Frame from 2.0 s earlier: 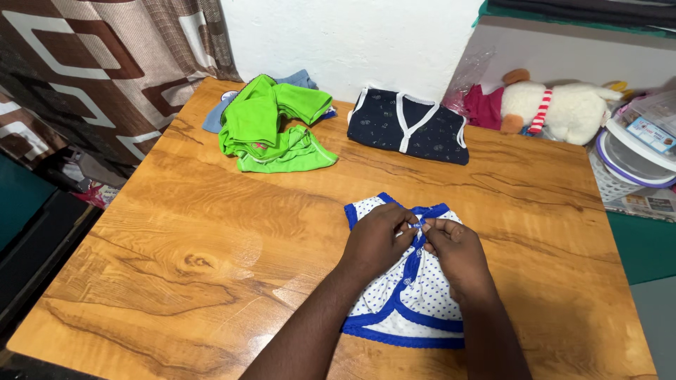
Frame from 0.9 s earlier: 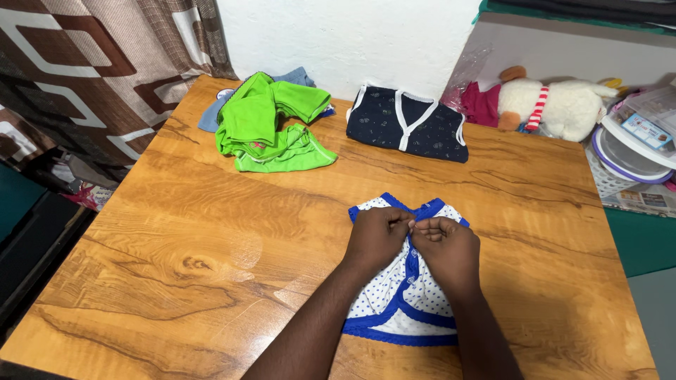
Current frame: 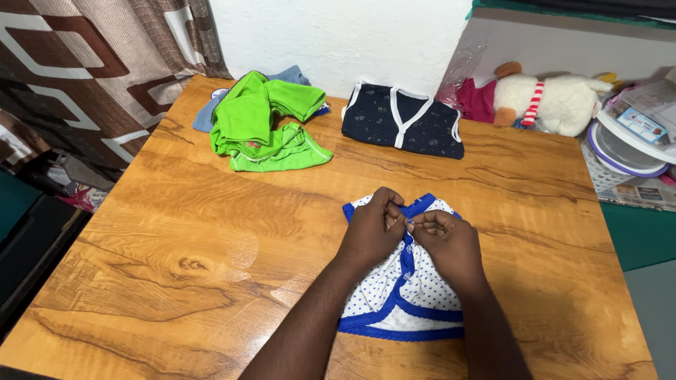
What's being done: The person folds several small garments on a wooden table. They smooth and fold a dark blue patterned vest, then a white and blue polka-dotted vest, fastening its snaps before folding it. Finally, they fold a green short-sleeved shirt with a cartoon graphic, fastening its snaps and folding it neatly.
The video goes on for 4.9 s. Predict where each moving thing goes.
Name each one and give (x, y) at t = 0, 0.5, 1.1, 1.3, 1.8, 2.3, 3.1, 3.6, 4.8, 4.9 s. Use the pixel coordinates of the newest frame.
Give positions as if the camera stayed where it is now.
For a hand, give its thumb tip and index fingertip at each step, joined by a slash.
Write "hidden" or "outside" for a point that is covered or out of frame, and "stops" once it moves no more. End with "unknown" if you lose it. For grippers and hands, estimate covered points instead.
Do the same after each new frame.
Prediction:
white polka-dot vest with blue trim: (405, 269) (407, 262) (406, 258) (401, 249) (379, 234) (388, 261) (385, 278) (394, 273) (394, 261) (394, 258)
left hand: (404, 220)/(401, 204) (369, 204)/(359, 186) (359, 221)/(353, 190) (349, 239)/(350, 190) (317, 231)/(303, 210) (309, 277)/(302, 255) (328, 210)/(327, 193) (338, 204)/(338, 189) (343, 206)/(342, 180) (345, 214)/(337, 178)
right hand: (410, 229)/(412, 226) (448, 232)/(464, 236) (434, 210)/(449, 202) (429, 180)/(436, 171) (409, 268)/(425, 279) (449, 306)/(455, 297) (465, 220)/(471, 217) (463, 219)/(463, 222) (446, 232)/(454, 209) (438, 237)/(454, 205)

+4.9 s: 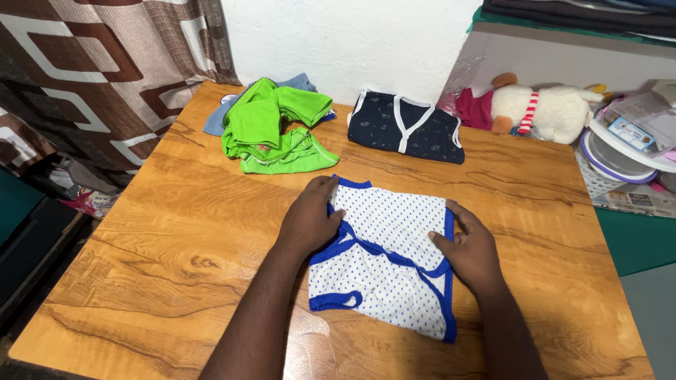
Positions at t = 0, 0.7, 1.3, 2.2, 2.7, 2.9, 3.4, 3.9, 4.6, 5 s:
white polka-dot vest with blue trim: (389, 256) (384, 250) (376, 243) (387, 243) (383, 245) (382, 244) (384, 258) (386, 265) (382, 268) (377, 264)
left hand: (341, 213)/(333, 178) (379, 231)/(347, 181) (346, 199)/(345, 174) (333, 258)/(302, 215) (311, 257)/(307, 242) (311, 276)/(314, 265) (302, 284)/(315, 273) (302, 293)/(315, 258) (306, 299)/(306, 269) (311, 312)/(318, 277)
right hand: (431, 235)/(447, 205) (401, 228)/(433, 200) (402, 223)/(421, 197) (443, 281)/(451, 254) (435, 292)/(432, 267) (425, 289)/(426, 266) (441, 302)/(443, 266) (422, 249)/(433, 238) (341, 227)/(341, 225) (337, 224)/(333, 210)

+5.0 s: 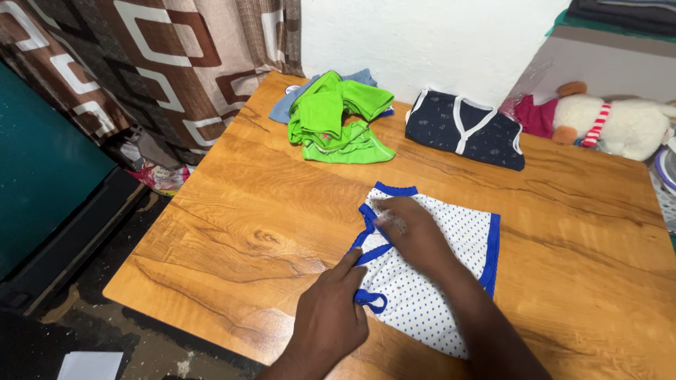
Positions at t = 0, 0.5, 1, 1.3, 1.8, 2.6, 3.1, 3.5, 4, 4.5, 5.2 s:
white polka-dot vest with blue trim: (423, 266) (415, 260) (417, 260) (417, 260) (413, 252) (419, 250) (419, 250) (415, 251) (419, 248) (417, 250) (418, 255)
left hand: (352, 302)/(361, 269) (369, 251)/(377, 241) (370, 274)/(372, 242) (358, 280)/(362, 215) (357, 277)/(361, 213) (364, 277)/(361, 210) (360, 270)/(371, 214) (347, 263)/(362, 239) (355, 262)/(371, 230) stops
right hand: (385, 220)/(381, 205) (434, 246)/(469, 227) (439, 241)/(463, 213) (430, 250)/(457, 210) (434, 231)/(457, 201) (473, 229)/(482, 239) (456, 272)/(462, 275) (454, 275)/(471, 282) (464, 259)/(473, 258) (463, 291)/(484, 244) (462, 296)/(478, 254)

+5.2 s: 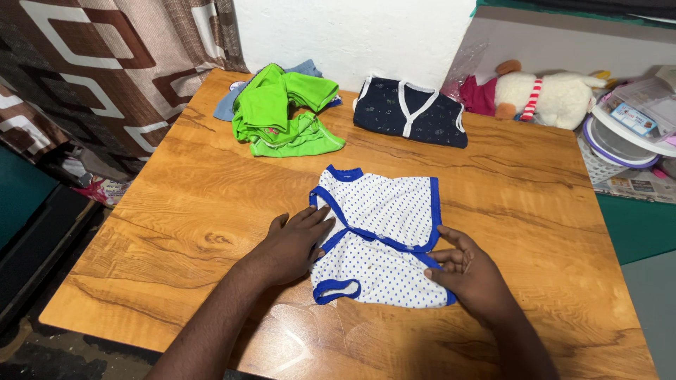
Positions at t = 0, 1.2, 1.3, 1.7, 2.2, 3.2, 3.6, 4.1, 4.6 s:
left hand: (320, 250)/(332, 219) (317, 260)/(339, 203) (320, 264)/(334, 199) (315, 246)/(326, 222) (315, 239)/(308, 236) (304, 255)/(299, 250) (309, 281)/(315, 268) (353, 239)/(332, 227) (350, 222)/(336, 215)
right hand: (424, 273)/(437, 230) (435, 261)/(431, 216) (434, 258)/(429, 212) (428, 235)/(429, 211) (429, 255)/(430, 214) (444, 284)/(446, 286) (440, 306)/(445, 289) (425, 236)/(442, 246) (427, 225)/(443, 223)

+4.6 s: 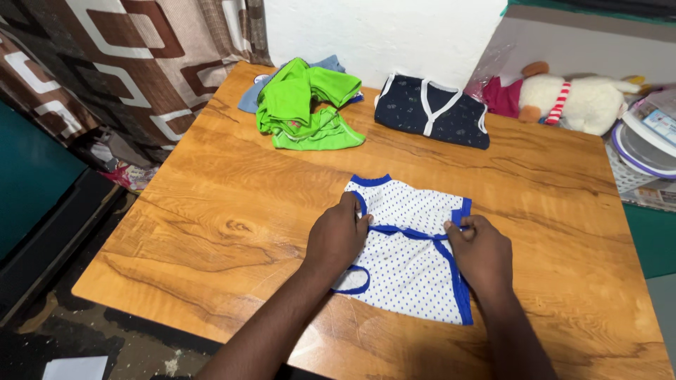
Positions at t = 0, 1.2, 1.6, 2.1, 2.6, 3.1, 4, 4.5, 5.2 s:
white polka-dot vest with blue trim: (407, 243) (399, 244) (400, 244) (405, 231) (403, 222) stops
left hand: (369, 218)/(355, 210) (376, 212)/(375, 194) (378, 197)/(357, 165) (393, 210)/(375, 168) (375, 268)/(370, 209) (353, 291)/(359, 200) (370, 293)/(373, 199) stops
right hand: (447, 225)/(463, 224) (411, 221)/(440, 194) (418, 223)/(460, 198) (414, 213)/(443, 182) (415, 245)/(444, 207) (407, 264)/(443, 215) (398, 274)/(405, 227) (402, 279)/(391, 257) (401, 273)/(402, 251)

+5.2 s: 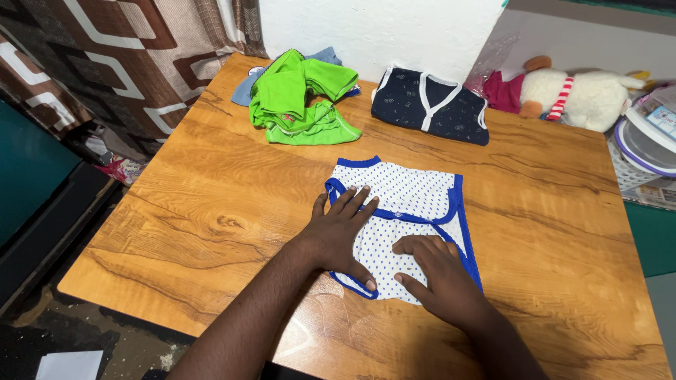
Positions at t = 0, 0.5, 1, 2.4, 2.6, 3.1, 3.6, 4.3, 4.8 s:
white polka-dot vest with blue trim: (399, 226) (399, 226) (399, 226) (438, 246) (435, 248) (446, 251) (454, 256) (461, 253) (439, 238)
left hand: (368, 296)/(374, 199) (366, 292)/(372, 196) (355, 278)/(352, 201) (410, 215)/(405, 179) (415, 274)/(402, 183) (412, 198)/(401, 176) (403, 192)/(395, 190) (407, 187)/(411, 179) (405, 176)/(412, 171)
right hand: (399, 276)/(399, 253) (460, 256)/(459, 253) (633, 271)/(646, 263) (468, 226)/(488, 201) (441, 254)/(478, 212) (503, 234)/(522, 235) (505, 259)/(513, 218) (511, 287)/(522, 217) (404, 260)/(405, 217)

